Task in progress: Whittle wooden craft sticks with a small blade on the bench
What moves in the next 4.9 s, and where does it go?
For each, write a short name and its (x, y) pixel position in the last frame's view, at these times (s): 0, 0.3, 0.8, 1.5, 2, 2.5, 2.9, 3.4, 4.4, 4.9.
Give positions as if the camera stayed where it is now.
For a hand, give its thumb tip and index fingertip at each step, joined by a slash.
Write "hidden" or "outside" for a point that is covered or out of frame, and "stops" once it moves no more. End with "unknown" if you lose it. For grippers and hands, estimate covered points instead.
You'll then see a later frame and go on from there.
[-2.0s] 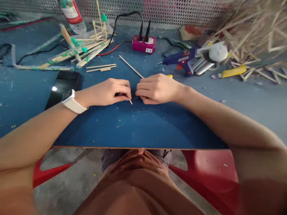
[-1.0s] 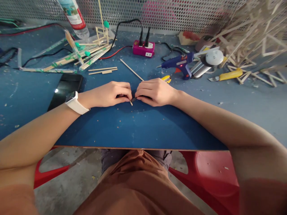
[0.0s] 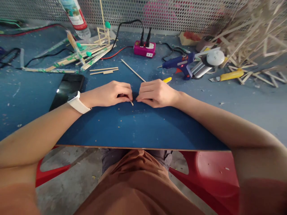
right hand: (137, 100)/(137, 102) (136, 102)/(134, 101) (138, 100)/(136, 101) (142, 99)/(139, 92) (138, 99)/(137, 100) (139, 98)/(140, 98) (139, 98)/(138, 99) (137, 99)/(137, 101) stops

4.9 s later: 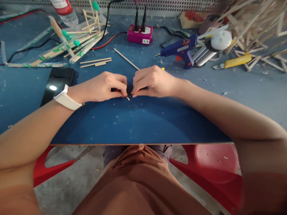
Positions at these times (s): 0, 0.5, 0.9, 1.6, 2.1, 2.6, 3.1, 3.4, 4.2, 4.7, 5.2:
yellow and black utility knife: (145, 85) (149, 89) (149, 88) (149, 82) (150, 84) (150, 81) (146, 87) (147, 86) (145, 86) (149, 81) (146, 86)
right hand: (131, 93)/(132, 95) (142, 93)/(138, 88) (142, 96)/(144, 93) (140, 90)/(135, 89) (140, 92)/(136, 89) (136, 92)/(135, 91) (134, 93)/(132, 94) (133, 93)/(133, 93) (132, 93)/(132, 95) (133, 94)/(135, 92) (132, 95)/(128, 94)

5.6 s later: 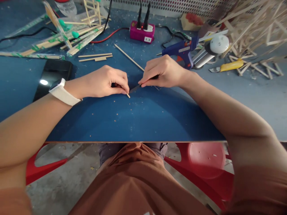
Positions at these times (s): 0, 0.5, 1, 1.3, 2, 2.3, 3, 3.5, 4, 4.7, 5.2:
right hand: (140, 88)/(138, 87) (140, 88)/(139, 87) (141, 89)/(138, 89) (140, 88)/(139, 88) (140, 88)/(139, 87) (140, 89)/(139, 88) (138, 91)/(134, 90) (136, 94)/(131, 94) (135, 93)/(131, 90) (139, 90)/(134, 91) (138, 91)/(134, 92)

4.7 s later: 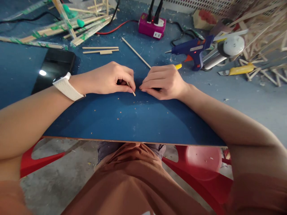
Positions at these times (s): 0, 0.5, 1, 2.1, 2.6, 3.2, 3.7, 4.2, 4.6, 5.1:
right hand: (144, 88)/(139, 89) (143, 89)/(138, 90) (143, 90)/(137, 90) (143, 90)/(136, 89) (141, 91)/(138, 89) (143, 88)/(138, 90) (141, 91)/(136, 92) (143, 94)/(137, 88) (142, 93)/(140, 88) (144, 91)/(143, 88)

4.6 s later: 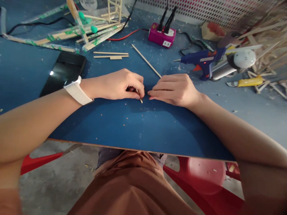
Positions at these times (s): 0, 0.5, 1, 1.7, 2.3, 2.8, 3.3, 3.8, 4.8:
left hand: (139, 97)/(140, 101) (143, 97)/(141, 101) (144, 97)/(141, 102) (146, 99)/(141, 101) (146, 100)/(141, 101) (145, 99)/(141, 101) (143, 96)/(140, 101) stops
right hand: (149, 99)/(147, 94) (151, 97)/(150, 94) (152, 96)/(151, 96) (152, 97)/(150, 96) (151, 95)/(151, 96) (151, 95)/(151, 96) (151, 98)/(149, 96) (150, 98)/(151, 93) (156, 93)/(153, 96)

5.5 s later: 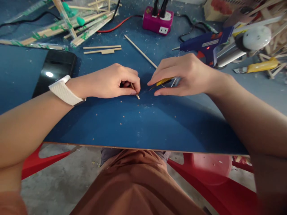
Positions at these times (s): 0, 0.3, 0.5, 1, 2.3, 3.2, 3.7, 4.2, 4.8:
yellow and black utility knife: (162, 82) (162, 83) (158, 87) (158, 86) (160, 87) (162, 83) stops
left hand: (139, 92)/(136, 97) (138, 92)/(134, 96) (137, 92)/(134, 96) (138, 93)/(132, 97) (142, 95)/(131, 98) (139, 93)/(129, 99) (138, 93)/(129, 99) (136, 91)/(129, 99) (140, 91)/(137, 98)
right hand: (153, 94)/(146, 89) (147, 91)/(146, 93) (144, 94)/(143, 95) (144, 94)/(144, 96) (145, 93)/(145, 95) (145, 94)/(145, 94) (146, 94)/(146, 95) (143, 93)/(144, 95) (145, 92)/(143, 95)

